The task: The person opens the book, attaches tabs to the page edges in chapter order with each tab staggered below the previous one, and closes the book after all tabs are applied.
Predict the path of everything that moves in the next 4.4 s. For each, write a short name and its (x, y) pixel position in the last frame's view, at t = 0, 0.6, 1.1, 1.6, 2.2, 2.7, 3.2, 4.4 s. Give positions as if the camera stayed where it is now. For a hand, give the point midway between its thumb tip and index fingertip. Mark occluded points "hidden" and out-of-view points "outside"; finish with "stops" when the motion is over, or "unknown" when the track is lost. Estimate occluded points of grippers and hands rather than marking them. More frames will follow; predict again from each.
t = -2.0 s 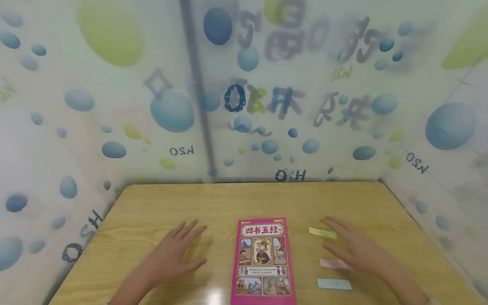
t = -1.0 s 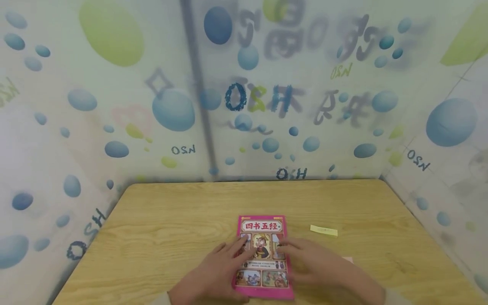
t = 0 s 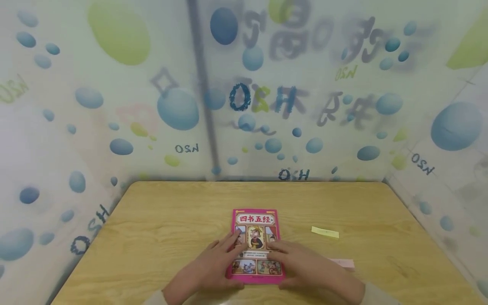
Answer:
pink illustrated book: (256, 245) (257, 244) (256, 243) (256, 244) (256, 243) (256, 240) (254, 239) (254, 234)
right hand: (267, 272) (272, 272) (272, 272) (271, 272) (269, 271) (275, 264) (276, 259) (276, 218)

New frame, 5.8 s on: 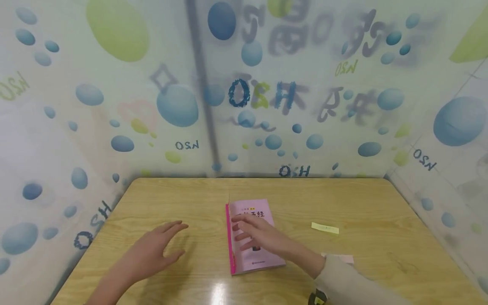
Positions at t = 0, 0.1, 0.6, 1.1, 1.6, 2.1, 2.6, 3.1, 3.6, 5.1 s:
pink illustrated book: (253, 236) (253, 236) (231, 236) (231, 239) (236, 235) (236, 235) (241, 239) stops
left hand: (183, 239) (178, 235) (174, 215) (222, 240) (238, 241) (240, 248) (244, 254) (242, 250) (242, 254) (215, 255)
right hand: (230, 222) (226, 228) (218, 262) (220, 274) (251, 265) (271, 242) (278, 223) (278, 225) (276, 231) (269, 201)

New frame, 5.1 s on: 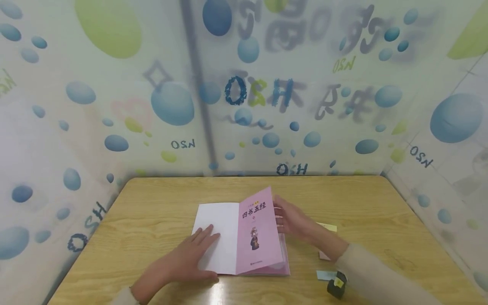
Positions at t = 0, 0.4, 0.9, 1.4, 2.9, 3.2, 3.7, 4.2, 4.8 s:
left hand: (213, 255) (198, 247) (178, 220) (212, 238) (241, 255) (235, 253) stops
right hand: (266, 200) (246, 205) (223, 249) (225, 265) (280, 216) (281, 219) (280, 221) stops

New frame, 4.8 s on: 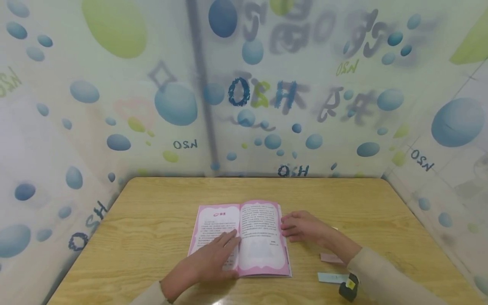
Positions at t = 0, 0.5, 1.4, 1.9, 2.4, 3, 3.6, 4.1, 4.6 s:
left hand: (236, 256) (239, 257) (228, 259) (211, 258) (196, 261) (194, 249) (196, 230) (201, 235) (199, 226)
right hand: (278, 222) (280, 220) (278, 214) (265, 200) (238, 216) (235, 226) (235, 229) (242, 223) (279, 212)

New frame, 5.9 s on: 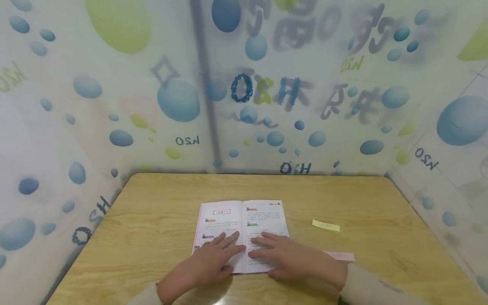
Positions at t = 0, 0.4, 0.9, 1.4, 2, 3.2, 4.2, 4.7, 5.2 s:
pink illustrated book: (243, 236) (245, 235) (244, 235) (245, 236) (245, 235) (244, 236) (250, 224) stops
left hand: (234, 257) (238, 258) (245, 256) (243, 239) (242, 216) (243, 251) (250, 242) (254, 247) (248, 240)
right hand: (253, 265) (254, 265) (256, 264) (264, 264) (266, 269) (265, 269) (273, 248) (316, 223) (321, 230)

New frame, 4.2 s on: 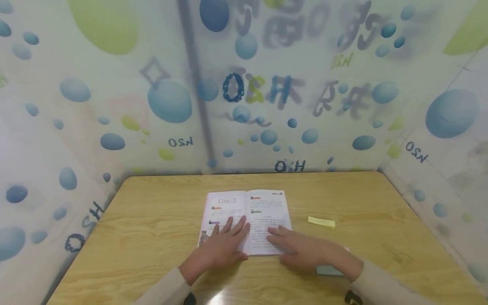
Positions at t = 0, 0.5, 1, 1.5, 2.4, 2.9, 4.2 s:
yellow paper tab: (322, 222) (322, 222) (320, 222) (318, 220) (291, 220) (273, 221) (260, 225)
left hand: (246, 241) (251, 246) (245, 239) (250, 238) (249, 229) (252, 225) (254, 227)
right hand: (269, 246) (312, 220) (317, 226) (315, 224) (288, 223) (270, 225) (259, 228)

